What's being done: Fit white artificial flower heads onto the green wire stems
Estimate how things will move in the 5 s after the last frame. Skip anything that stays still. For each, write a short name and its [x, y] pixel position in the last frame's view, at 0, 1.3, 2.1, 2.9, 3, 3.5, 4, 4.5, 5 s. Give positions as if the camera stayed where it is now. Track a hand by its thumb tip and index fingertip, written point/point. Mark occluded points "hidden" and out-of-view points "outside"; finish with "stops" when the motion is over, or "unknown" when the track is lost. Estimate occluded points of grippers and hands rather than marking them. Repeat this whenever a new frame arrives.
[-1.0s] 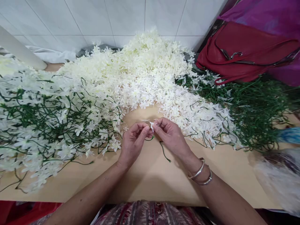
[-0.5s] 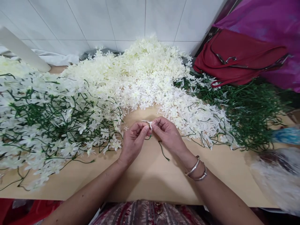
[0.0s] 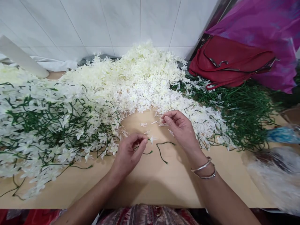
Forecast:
green wire stem: [143, 151] [146, 157] [146, 157] [146, 157] [146, 157] [146, 158] [146, 152] [141, 147] [142, 150]
white artificial flower head: [151, 139] [150, 146] [150, 146] [150, 146] [150, 146] [151, 147] hidden hidden hidden
white artificial flower head: hidden hidden [158, 121] [159, 119] [159, 118] [176, 113] [156, 128] [149, 134] [147, 135]
left hand: [146, 139]/[147, 141] [138, 108]/[141, 110] [158, 123]/[159, 120] [157, 123]/[159, 119] [158, 123]/[160, 119] [149, 157]/[150, 152] [148, 144]/[152, 144] [145, 139]/[146, 136] [145, 139]/[145, 139]
right hand: [164, 117]/[164, 117] [164, 117]/[161, 118] [160, 122]/[164, 121] [159, 121]/[164, 117] [160, 120]/[161, 116] [176, 112]/[178, 113] [156, 126]/[156, 127] [149, 134]/[150, 136] [147, 134]/[149, 138]

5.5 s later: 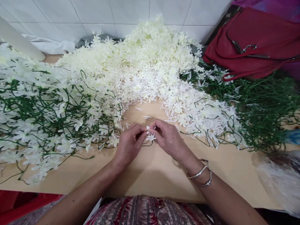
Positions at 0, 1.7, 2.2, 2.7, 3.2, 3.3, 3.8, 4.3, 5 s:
white artificial flower head: [151, 137] [151, 137] [151, 137] [151, 137] [151, 137] [151, 137] [151, 137] [161, 126] [151, 120]
left hand: [147, 131]/[148, 134] [58, 98]/outside [106, 117]/[117, 110] [100, 119]/[111, 105] [153, 148]/[164, 142] [147, 142]/[156, 135] [148, 128]/[154, 123] [157, 125]/[159, 125] [150, 120]/[150, 117]

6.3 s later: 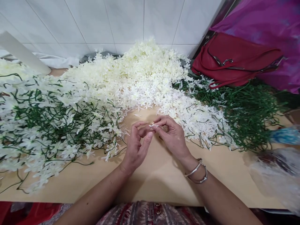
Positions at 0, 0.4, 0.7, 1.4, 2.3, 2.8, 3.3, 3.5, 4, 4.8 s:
green wire stem: [162, 140] [162, 140] [162, 140] [162, 140] [162, 140] [162, 140] [162, 140] [162, 140] [162, 140] [166, 120]
white artificial flower head: [153, 126] [163, 120] [175, 117] [170, 117] [159, 124] [168, 114] [167, 119] [167, 122] [165, 130] [169, 110]
white artificial flower head: hidden hidden hidden hidden [141, 131] hidden hidden hidden [158, 137] [161, 124]
left hand: [151, 133]/[147, 123] [146, 111]/[146, 105] [140, 103]/[144, 102] [140, 124]/[144, 120] [141, 131]/[140, 128] [156, 144]/[161, 146] [152, 139]/[157, 140] [155, 142]/[159, 143] [155, 135]/[159, 136] [161, 124]/[164, 126]
right hand: [154, 126]/[155, 127] [162, 119]/[164, 122] [170, 114]/[173, 118] [166, 117]/[167, 119] [156, 124]/[157, 126] [168, 116]/[168, 117] [168, 115]/[168, 116] [165, 117]/[165, 118] [168, 130]/[167, 133] [166, 111]/[169, 113]

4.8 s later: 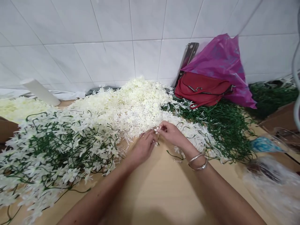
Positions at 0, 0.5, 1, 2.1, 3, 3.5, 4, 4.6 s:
green wire stem: [158, 139] hidden hidden [157, 134] [160, 132] [141, 166] stops
white artificial flower head: [158, 129] [158, 138] [158, 138] [148, 156] [168, 139] [153, 148] [151, 150] [148, 153]
white artificial flower head: [155, 142] [149, 150] [143, 145] hidden hidden hidden hidden hidden
left hand: [154, 142]/[157, 144] [148, 147]/[150, 148] [144, 144]/[142, 145] [137, 148]/[141, 147] [156, 133]/[156, 132] [144, 151]/[143, 154] [146, 153]/[145, 155] [145, 154]/[146, 157]
right hand: [157, 130]/[160, 132] [158, 137]/[159, 140] [157, 138]/[159, 138] [151, 154]/[149, 156] [168, 141]/[168, 140] [152, 147]/[152, 150] [150, 150]/[150, 152] [146, 152]/[149, 155]

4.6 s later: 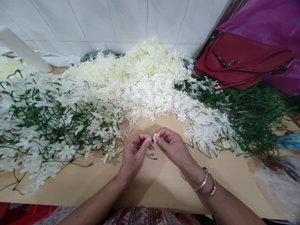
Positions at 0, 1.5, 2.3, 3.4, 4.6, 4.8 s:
white artificial flower head: hidden hidden hidden [156, 120] [163, 113] [170, 116]
left hand: [151, 138]/[151, 141] [150, 137]/[151, 139] [150, 139]/[156, 131] [159, 121]/[151, 121] [160, 111]/[161, 111] [166, 117]/[166, 117]
right hand: [153, 137]/[155, 139] [151, 137]/[153, 135] [165, 125]/[164, 125] [166, 126]/[167, 127] [171, 120]/[174, 120] [173, 120]/[178, 120]

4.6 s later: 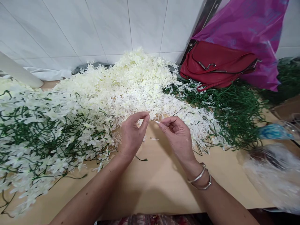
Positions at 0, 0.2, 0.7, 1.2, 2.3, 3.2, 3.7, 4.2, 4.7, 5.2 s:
green wire stem: [139, 158] [139, 158] [139, 158] [139, 158] [139, 158] [142, 147] [132, 151] [140, 152] [143, 155] [143, 157]
white artificial flower head: hidden hidden hidden hidden hidden [155, 141] [146, 160] [154, 157] [156, 162] [156, 162]
white artificial flower head: [152, 117] [157, 119] [160, 120] [160, 122] [158, 123] [162, 122] [156, 150] [151, 137] [152, 140] [150, 139]
left hand: [148, 116]/[150, 115] [154, 121]/[155, 121] [156, 124]/[158, 122] [157, 123]/[158, 122] [155, 126]/[156, 123] [146, 162]/[149, 165] [136, 132]/[137, 137] [144, 136]/[144, 139] [147, 141]/[147, 143] [147, 141]/[147, 143]
right hand: [159, 123]/[162, 123] [161, 123]/[165, 122] [161, 123]/[167, 119] [161, 123]/[167, 118] [158, 124]/[158, 121] [160, 121]/[162, 124] [156, 143]/[156, 147] [149, 137]/[152, 140] [149, 140]/[152, 143] [149, 139]/[152, 142]

